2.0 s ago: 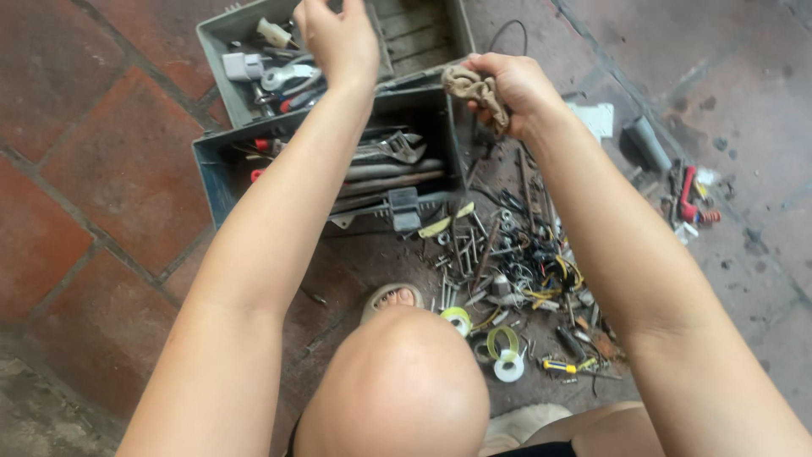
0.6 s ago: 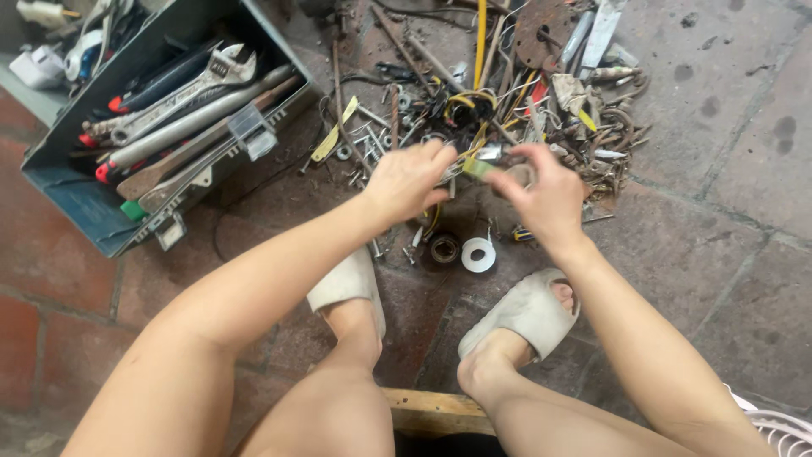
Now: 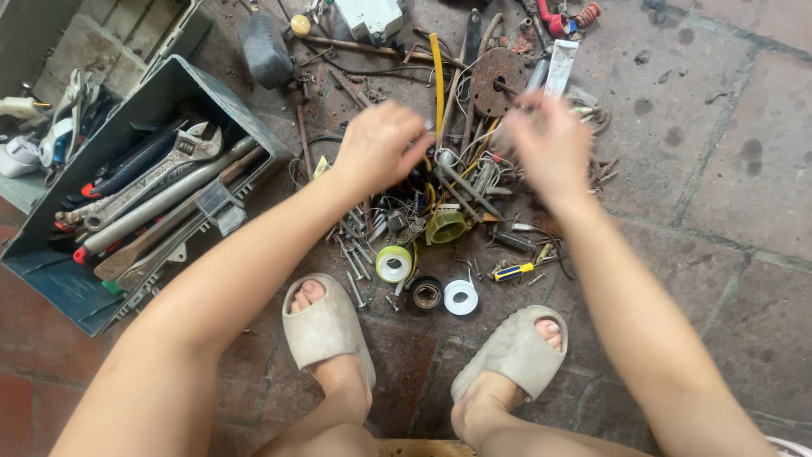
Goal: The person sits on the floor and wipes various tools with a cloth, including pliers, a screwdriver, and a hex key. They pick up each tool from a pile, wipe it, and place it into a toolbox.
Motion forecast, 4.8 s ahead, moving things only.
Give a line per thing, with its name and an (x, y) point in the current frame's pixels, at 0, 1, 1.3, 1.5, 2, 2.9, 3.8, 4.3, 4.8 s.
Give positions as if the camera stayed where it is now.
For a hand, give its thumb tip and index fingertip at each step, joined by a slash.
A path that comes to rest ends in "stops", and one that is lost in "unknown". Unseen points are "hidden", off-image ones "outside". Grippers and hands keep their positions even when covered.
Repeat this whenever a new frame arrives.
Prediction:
brown cloth rag: hidden (446, 207) (529, 140) (512, 173) (529, 273) hidden outside hidden hidden
screwdriver with clear handle and red shaft: (533, 84) (533, 84) (533, 84) (500, 161) (528, 258) outside hidden hidden hidden
rusty round metal disc: (499, 83) (417, 139) (397, 152) (397, 166) (399, 200) stops
left hand: (430, 144)/(413, 142) (399, 130)/(389, 118) (383, 154)/(373, 147) (379, 166)/(366, 164) (471, 232)/(478, 210) (566, 449)/(615, 456) (525, 403)/(554, 392) outside/(671, 436) unknown
right hand: (517, 119)/(523, 105) (429, 196)/(445, 194) (531, 120)/(532, 104) (514, 150)/(513, 127) (514, 243)/(513, 235) unknown

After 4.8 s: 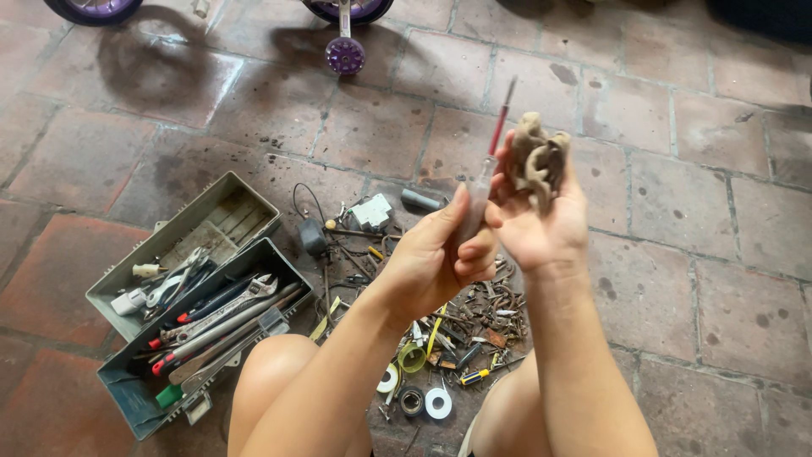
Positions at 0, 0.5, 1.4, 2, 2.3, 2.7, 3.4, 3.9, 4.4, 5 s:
brown cloth rag: (537, 160) (474, 182) (419, 172) (325, 141) (429, 168) (426, 171) (437, 164) (466, 197) (477, 199) (475, 220)
screwdriver with clear handle and red shaft: (487, 165) (489, 152) (408, 161) (390, 204) (448, 141) (439, 144) (414, 147) (479, 183) (494, 184) (504, 181)
left hand: (457, 184)/(494, 220) (456, 191)/(480, 217) (402, 154)/(420, 136) (307, 135)/(332, 126) (417, 154)/(431, 136) (395, 148)/(432, 148) (427, 159)/(447, 146) (476, 202)/(472, 190) (488, 215)/(478, 193) (471, 201)/(496, 212)
right hand: (567, 135)/(525, 128) (509, 155)/(464, 151) (432, 205)/(409, 218) (423, 236)/(412, 277) (471, 185)/(441, 218) (457, 184)/(434, 220) (428, 206)/(431, 204) (509, 165)/(501, 153) (513, 154)/(521, 173) (545, 143)/(524, 143)

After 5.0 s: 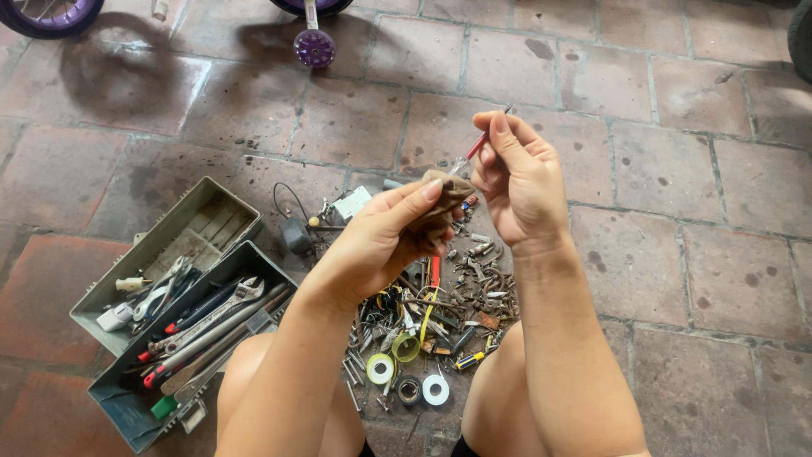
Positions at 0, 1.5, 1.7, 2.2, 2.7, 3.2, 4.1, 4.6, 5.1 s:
brown cloth rag: (438, 203) (428, 190) (433, 185) (426, 174) (426, 182) (428, 193) (416, 187) (444, 200) (416, 177)
screwdriver with clear handle and red shaft: (464, 161) (453, 162) (452, 161) (451, 157) (435, 157) (451, 158) (433, 160) (474, 154) (453, 150)
left hand: (432, 184)/(459, 194) (448, 201)/(446, 162) (446, 194)/(442, 167) (426, 172)/(435, 171) (422, 174)/(430, 174) (424, 177)/(445, 162) (410, 167)/(422, 173) (434, 198)/(451, 169) (413, 167)/(425, 159)
right hand: (501, 119)/(481, 121) (476, 131)/(457, 125) (475, 129)/(455, 118) (466, 137)/(467, 139) (453, 144)/(439, 137) (473, 132)/(460, 125) (445, 147)/(427, 139) (497, 118)/(472, 109) (474, 120)/(458, 112)

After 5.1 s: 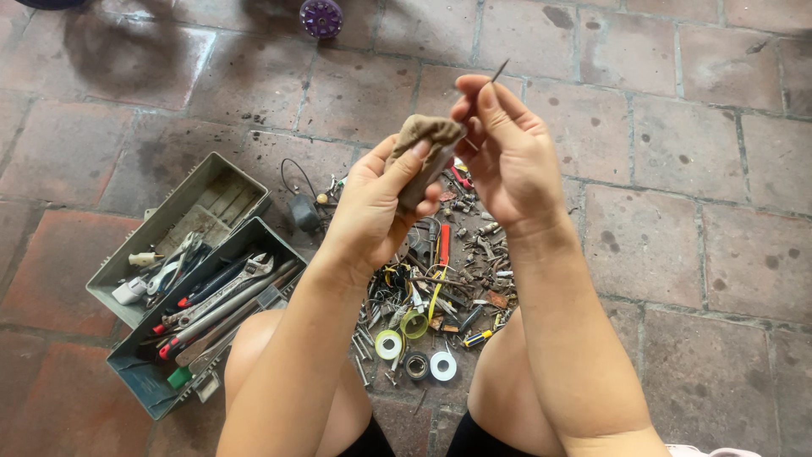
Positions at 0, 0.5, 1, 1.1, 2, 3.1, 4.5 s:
brown cloth rag: (425, 152) (439, 159) (367, 122) (370, 117) (341, 127) (379, 126) (351, 114)
screwdriver with clear handle and red shaft: (464, 123) (464, 133) (381, 122) (382, 114) (363, 141) (380, 108) (350, 96)
left hand: (422, 142)/(435, 133) (442, 164)/(444, 134) (377, 120)/(362, 95) (383, 121)/(366, 91) (349, 112)/(340, 83) (318, 109)/(394, 74) (350, 109)/(380, 97)
right hand: (488, 91)/(470, 82) (472, 102)/(475, 112) (395, 156)/(382, 166) (389, 155)/(381, 160) (385, 174)/(410, 161) (425, 131)/(401, 160) (383, 166)/(394, 161)

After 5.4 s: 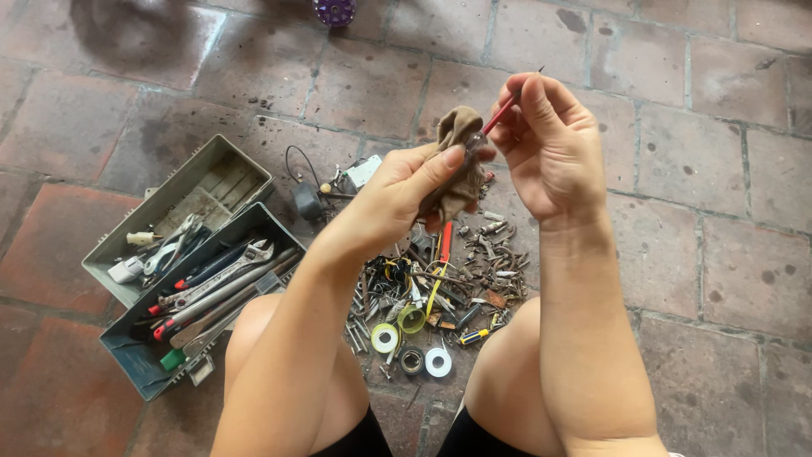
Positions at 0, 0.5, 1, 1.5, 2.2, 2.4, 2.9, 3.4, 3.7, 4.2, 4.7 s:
brown cloth rag: (457, 159) (453, 147) (454, 144) (455, 152) (415, 125) (437, 143) (405, 130) (448, 132) (437, 154) (448, 175) (442, 173)
screwdriver with clear handle and red shaft: (480, 136) (476, 135) (472, 134) (478, 135) (455, 123) (460, 117) (394, 93) (423, 99) (415, 117) (405, 122) (373, 109)
left hand: (453, 151)/(484, 169) (455, 143)/(475, 147) (456, 137)/(479, 147) (473, 160)/(475, 157) (442, 118)/(439, 114) (448, 130)/(460, 128) (408, 122)/(361, 85) (392, 103)/(383, 74) (381, 93)/(391, 78) (372, 85)/(378, 80) (341, 75)/(342, 87)
right hand: (537, 86)/(518, 86) (524, 80)/(525, 96) (516, 91)/(501, 84) (511, 92)/(522, 103) (498, 95)/(498, 98) (491, 87)/(493, 93) (417, 127)/(405, 117) (436, 124)/(426, 105) (443, 126)/(420, 139) (464, 99)/(471, 160) (411, 133)/(410, 131)

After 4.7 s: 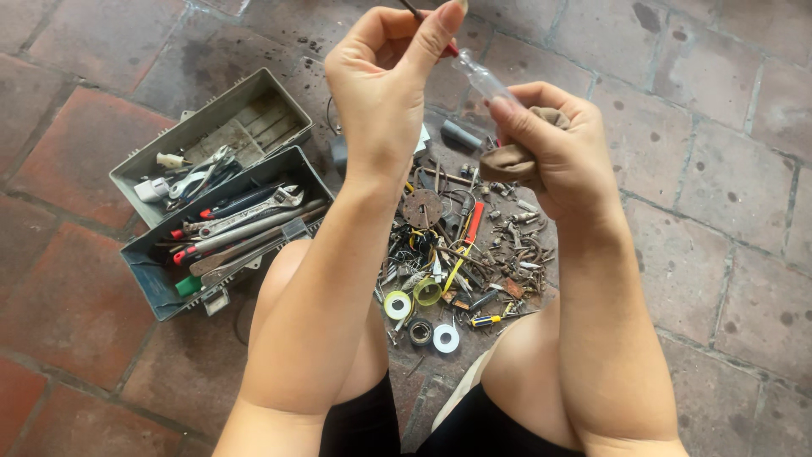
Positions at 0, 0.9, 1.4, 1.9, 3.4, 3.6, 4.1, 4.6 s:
brown cloth rag: (520, 150) (498, 134) (472, 139) (510, 150) (527, 134) (521, 120) (412, 73) (278, 136)
screwdriver with clear handle and red shaft: (467, 62) (490, 85) (481, 85) (476, 54) (467, 39) (463, 26) (342, 18) (211, 127)
left hand: (449, 14)/(442, 29) (494, 47)/(480, 70) (462, 27)/(453, 56) (446, 0)/(448, 26) (488, 49)/(485, 28) (477, 36)/(468, 12) (273, 36)/(289, 27) (270, 5)/(297, 6)
right hand: (500, 98)/(494, 96) (489, 109)/(480, 75) (461, 126)/(478, 89) (503, 122)/(496, 101) (544, 69)/(514, 80) (547, 48)/(524, 37) (417, 40)/(409, 31) (261, 105)/(259, 103)

